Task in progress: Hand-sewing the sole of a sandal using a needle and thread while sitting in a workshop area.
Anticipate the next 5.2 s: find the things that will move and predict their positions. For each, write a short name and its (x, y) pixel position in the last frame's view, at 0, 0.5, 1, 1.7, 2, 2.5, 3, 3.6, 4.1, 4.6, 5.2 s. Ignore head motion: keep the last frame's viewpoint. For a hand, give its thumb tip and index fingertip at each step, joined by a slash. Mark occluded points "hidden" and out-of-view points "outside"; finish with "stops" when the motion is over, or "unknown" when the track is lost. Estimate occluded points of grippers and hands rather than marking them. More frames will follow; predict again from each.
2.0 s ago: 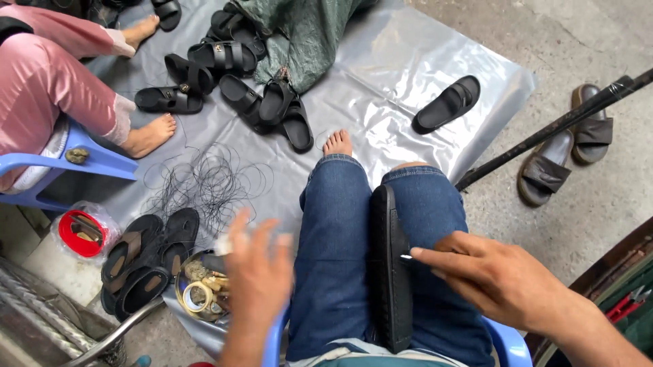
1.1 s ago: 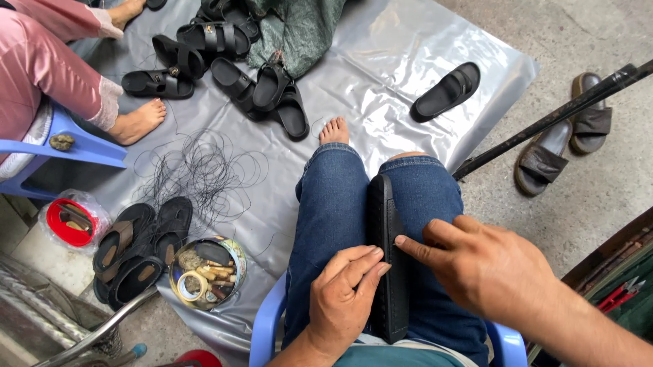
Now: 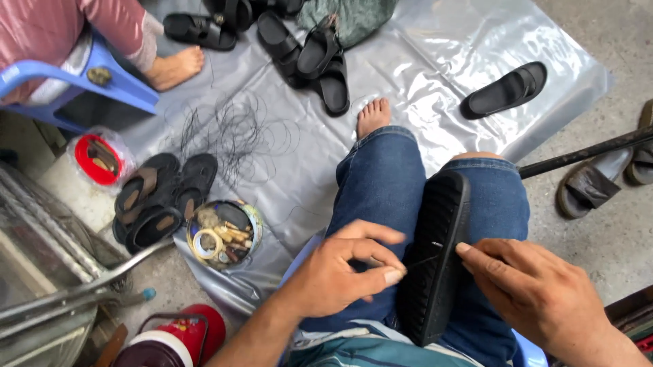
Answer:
black sandal: (434, 259) (436, 261) (443, 261) (449, 261) (445, 263) (447, 269) (447, 269) (447, 269) (446, 266) (439, 264) (433, 258)
sewing awl with metal needle: (449, 248) (465, 255) (517, 277) (470, 281) (479, 269) (491, 262) (504, 254) (486, 246) (464, 246) (455, 242) (443, 238)
black sewing thread: (420, 262) (451, 263) (481, 264) (456, 276) (460, 272) hidden hidden hidden hidden hidden hidden
left hand: (397, 274)/(404, 270) (419, 265)/(454, 240) (471, 279)/(471, 273) (447, 276)/(449, 270) (452, 290)/(453, 284) (413, 273)/(436, 245) (435, 316)/(432, 263) (348, 216)/(346, 208) (443, 268)/(438, 247) (437, 265)/(441, 247) (424, 264)/(427, 249)
right hand: (476, 270)/(460, 247) (477, 278)/(454, 246) (500, 291)/(483, 242) (463, 300)/(450, 269) (469, 277)/(470, 261) (545, 260)/(552, 215) (476, 251)/(461, 244) (521, 276)/(486, 243) (495, 266)/(456, 238) (482, 269)/(456, 236) (466, 256)/(459, 241)

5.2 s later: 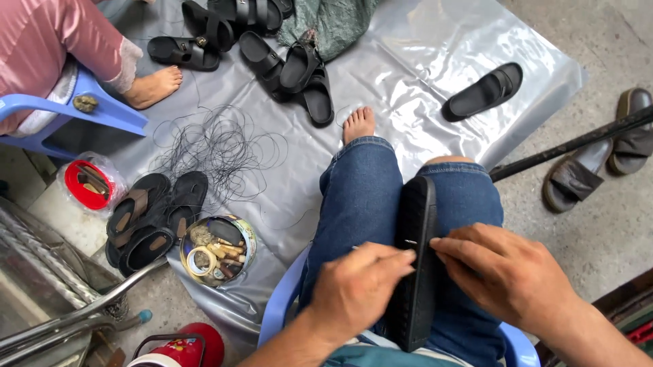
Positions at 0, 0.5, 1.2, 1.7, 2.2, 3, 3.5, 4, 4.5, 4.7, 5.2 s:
black sandal: (412, 263) (416, 264) (426, 270) (425, 269) (426, 271) (426, 271) (422, 271) (421, 269) (421, 270) (420, 269) (415, 267)
sewing awl with metal needle: (420, 243) (424, 246) (503, 276) (451, 260) (475, 255) (477, 262) (441, 244) (441, 245) (442, 244) (438, 243) (428, 243)
black sewing thread: hidden (402, 240) (467, 254) (439, 270) (450, 256) hidden hidden hidden hidden hidden hidden
left hand: (404, 269)/(406, 255) (397, 252)/(401, 239) (449, 261)/(454, 253) (429, 286)/(432, 278) (397, 268)/(406, 245) (368, 259)/(386, 247) (429, 289)/(415, 248) (425, 283)/(413, 248) (426, 283)/(413, 248) (427, 282)/(414, 248) (416, 279)/(403, 249)
right hand: (444, 259)/(436, 245) (448, 269)/(434, 245) (490, 285)/(466, 227) (446, 278)/(452, 279) (474, 261)/(464, 241) (466, 285)/(453, 260) (473, 259)/(435, 235) (473, 260)/(433, 238) (475, 258)/(433, 239) (470, 264)/(433, 236) (454, 255)/(424, 237)

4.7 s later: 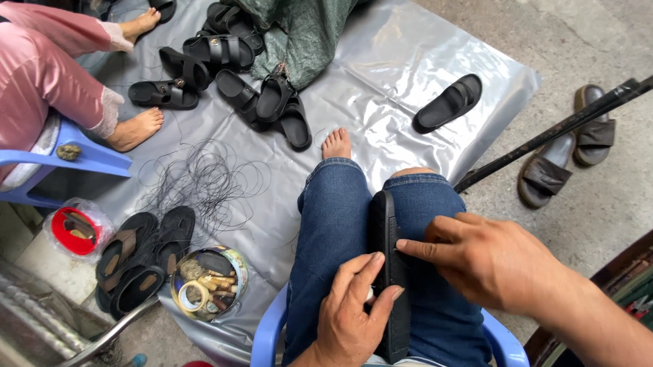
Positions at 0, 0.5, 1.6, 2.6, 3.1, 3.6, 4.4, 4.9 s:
black sandal: (390, 276) (384, 275) (378, 280) (393, 283) (399, 283) (400, 289) (394, 291) (393, 287)
sewing awl with metal needle: (404, 250) (393, 250) (386, 251) (392, 259) hidden hidden (428, 257) (421, 254)
black sewing thread: hidden hidden (360, 283) (382, 262) hidden hidden (382, 277) (404, 254)
left hand: (397, 288)/(379, 257) (386, 286)/(369, 259) (334, 311)/(335, 310) (379, 273)/(381, 227) (412, 294)/(405, 244) (396, 281)/(398, 274) (369, 291)/(381, 289) (365, 283)/(382, 251)
right hand: (435, 266)/(398, 243) (419, 259)/(388, 245) (409, 270)/(394, 250) (412, 277)/(399, 252) (484, 279)/(441, 242) (425, 282)/(437, 291) (421, 263)/(414, 252) (414, 254)/(405, 245)

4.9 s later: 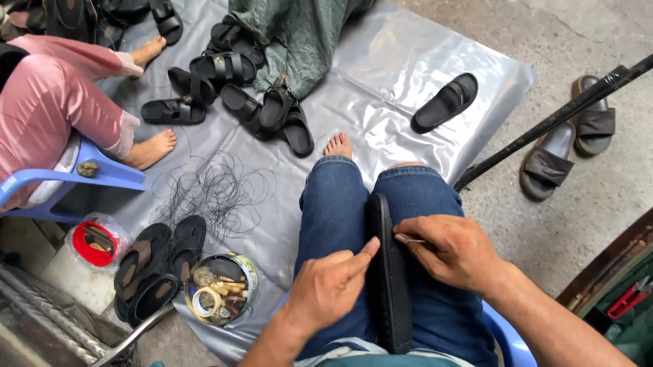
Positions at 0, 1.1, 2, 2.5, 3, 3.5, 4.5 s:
sewing awl with metal needle: (413, 241) (400, 242) (385, 239) (385, 241) (411, 249) (437, 258) (425, 241)
black sewing thread: (398, 242) hidden hidden (380, 257) hidden hidden (373, 251)
left hand: (363, 272)/(377, 241) (388, 275)/(376, 248) (389, 275)/(382, 249) (371, 267)/(380, 263) (355, 255)/(393, 223) (400, 251)/(402, 251) (359, 266)/(372, 262)
right hand: (407, 241)/(398, 233) (431, 250)/(392, 238) (402, 250)/(393, 237) (406, 250)/(392, 240) (440, 259)/(405, 234) (422, 276)/(407, 232) (415, 252)/(408, 241)

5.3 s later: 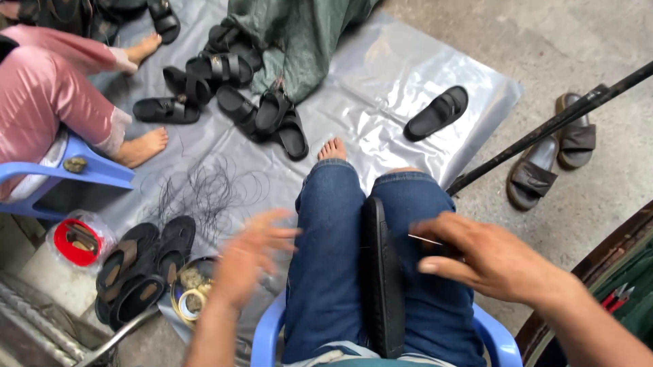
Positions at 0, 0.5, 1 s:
sewing awl with metal needle: (428, 241) (395, 241) (395, 239)
left hand: (274, 237)/(290, 229) (385, 269)/(371, 247) (383, 264)/(372, 246)
right hand: (423, 259)/(409, 228) (424, 248)/(387, 235) (423, 254)/(387, 233)

